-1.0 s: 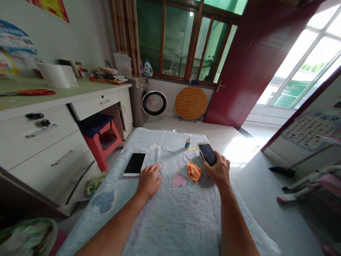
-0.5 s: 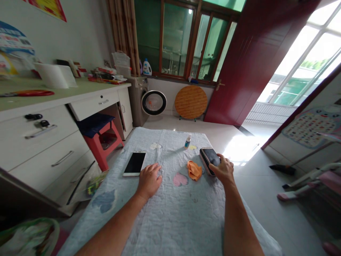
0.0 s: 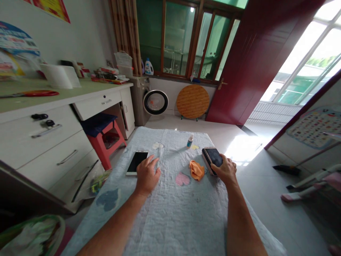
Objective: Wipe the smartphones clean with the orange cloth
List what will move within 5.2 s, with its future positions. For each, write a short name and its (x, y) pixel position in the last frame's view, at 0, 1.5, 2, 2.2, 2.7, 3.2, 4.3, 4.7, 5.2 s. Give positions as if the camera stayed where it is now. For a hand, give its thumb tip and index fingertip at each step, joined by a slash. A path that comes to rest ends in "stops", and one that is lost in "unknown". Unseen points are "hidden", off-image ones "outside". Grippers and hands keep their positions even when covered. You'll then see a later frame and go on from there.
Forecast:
white smartphone with black screen: (137, 162) (140, 160) (151, 158) (159, 163) (160, 165) (165, 168) (164, 166) (164, 166) (166, 169)
orange cloth: (197, 170) (192, 168) (195, 167) (194, 167) (193, 168) (186, 171) (176, 174) (177, 178) (177, 170)
left hand: (157, 167)/(158, 159) (144, 165)/(135, 154) (152, 166)/(145, 149) (159, 170)/(155, 152) (159, 171)/(156, 157) (167, 170)/(167, 162) (174, 175)/(175, 171) (171, 172)/(172, 172) (170, 177)/(164, 163)
right hand: (213, 164)/(220, 155) (187, 170)/(185, 163) (193, 170)/(190, 159) (193, 171)/(193, 159) (191, 169)/(189, 169) (185, 164)/(187, 164) (176, 174)/(173, 173) (174, 176)/(172, 169) (176, 169)/(175, 169)

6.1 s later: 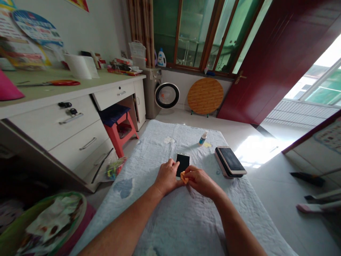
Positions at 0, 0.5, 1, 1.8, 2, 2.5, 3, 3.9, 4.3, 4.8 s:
orange cloth: (184, 177) (187, 161) (178, 154) (184, 154) (178, 154) (185, 151) (178, 150) (190, 159) (191, 173) (185, 175)
right hand: (189, 180)/(184, 185) (191, 162)/(186, 165) (180, 153)/(177, 157) (187, 154)/(183, 157) (181, 154)/(177, 157) (187, 152)/(184, 153) (179, 151)/(178, 153) (191, 161)/(190, 162) (194, 176)/(191, 177) (190, 174)/(184, 177)

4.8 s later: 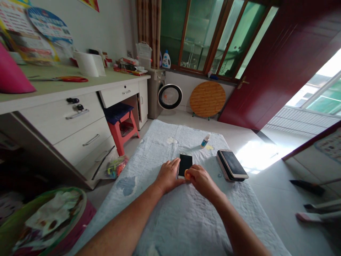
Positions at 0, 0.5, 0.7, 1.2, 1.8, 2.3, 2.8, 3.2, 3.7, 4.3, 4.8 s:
orange cloth: (188, 176) (189, 155) (182, 153) (183, 151) (180, 154) (180, 162) (182, 158) (187, 178) (187, 155) (181, 166) (189, 177)
left hand: (187, 181)/(182, 161) (186, 182)/(183, 167) (186, 182)/(183, 167) (185, 181)/(183, 165) (185, 181)/(183, 166) (186, 181)/(184, 168) (188, 182)/(183, 168) (188, 179)/(183, 170) (186, 181)/(183, 171) (183, 180)/(181, 157) (184, 181)/(184, 166)
right hand: (192, 175)/(187, 178) (191, 156)/(188, 158) (184, 153)/(182, 156) (185, 151)/(182, 153) (179, 155)/(179, 158) (181, 162)/(179, 165) (186, 158)/(181, 162) (189, 177)/(185, 181) (190, 155)/(186, 156) (184, 166)/(180, 170) (192, 177)/(187, 181)

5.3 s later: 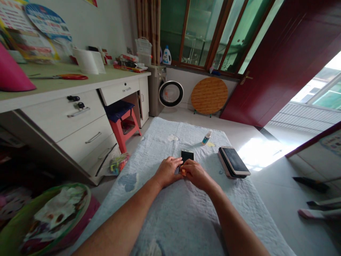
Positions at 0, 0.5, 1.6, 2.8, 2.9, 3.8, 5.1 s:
orange cloth: (184, 171) (191, 157) (191, 177) (181, 176) (181, 176) (197, 172) (198, 182)
left hand: (184, 177)/(184, 163) (184, 177)/(185, 163) (180, 172)/(185, 164) (181, 169)/(185, 163) (181, 169)/(185, 163) (185, 178)/(184, 163) (183, 176)/(184, 163)
right hand: (186, 172)/(183, 176) (194, 158)/(189, 159) (195, 176)/(189, 180) (181, 175)/(180, 175) (181, 175)/(179, 175) (198, 174)/(197, 174) (198, 181)/(195, 181)

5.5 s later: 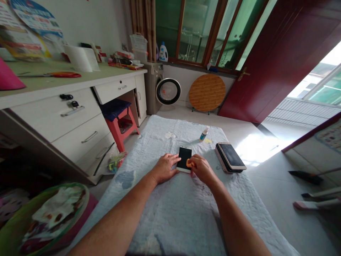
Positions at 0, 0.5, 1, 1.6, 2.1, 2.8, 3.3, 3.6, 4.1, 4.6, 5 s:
orange cloth: (190, 163) (191, 147) (192, 162) (189, 155) (185, 145) (191, 146) (178, 146) (177, 152) (178, 147) (178, 155) (178, 155)
left hand: (179, 171)/(182, 159) (179, 172)/(182, 159) (180, 171)/(182, 159) (181, 172)/(182, 159) (182, 173)/(182, 160) (182, 172)/(182, 160) (184, 173)/(185, 167) (184, 172)/(184, 168) (184, 173)/(185, 168) (184, 171)/(178, 156) (179, 169)/(175, 147)
right hand: (193, 166)/(188, 167) (192, 149)/(188, 149) (192, 162)/(191, 164) (192, 156)/(187, 157) (186, 146)/(183, 146) (192, 147)/(189, 147) (179, 145)/(177, 148) (177, 153)/(178, 155) (179, 147)/(178, 150) (177, 156)/(177, 159) (177, 169)/(177, 173)

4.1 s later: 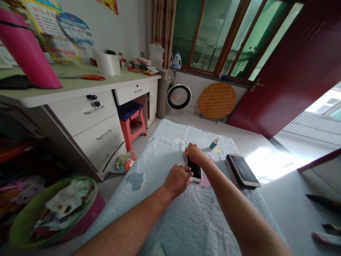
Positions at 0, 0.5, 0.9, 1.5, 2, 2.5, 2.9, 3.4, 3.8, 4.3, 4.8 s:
orange cloth: (187, 154) (187, 162) (187, 162) (187, 161) (187, 161) (187, 160) (187, 160) (189, 150) (197, 152) (202, 163) (204, 188)
left hand: (192, 181)/(193, 176) (193, 180)/(188, 163) (188, 176)/(186, 154) (192, 179)/(187, 161) (192, 179)/(186, 158) (191, 178)/(186, 159) (192, 179)/(191, 168) stops
right hand: (188, 154)/(187, 157) (186, 162)/(186, 166) (186, 177)/(185, 180) (187, 160)/(186, 164) (186, 164)/(186, 168) (186, 170)/(186, 173) (187, 159)/(186, 163) (190, 151)/(188, 153) (196, 151)/(196, 154) (203, 160)/(202, 164) (203, 180)/(203, 187)

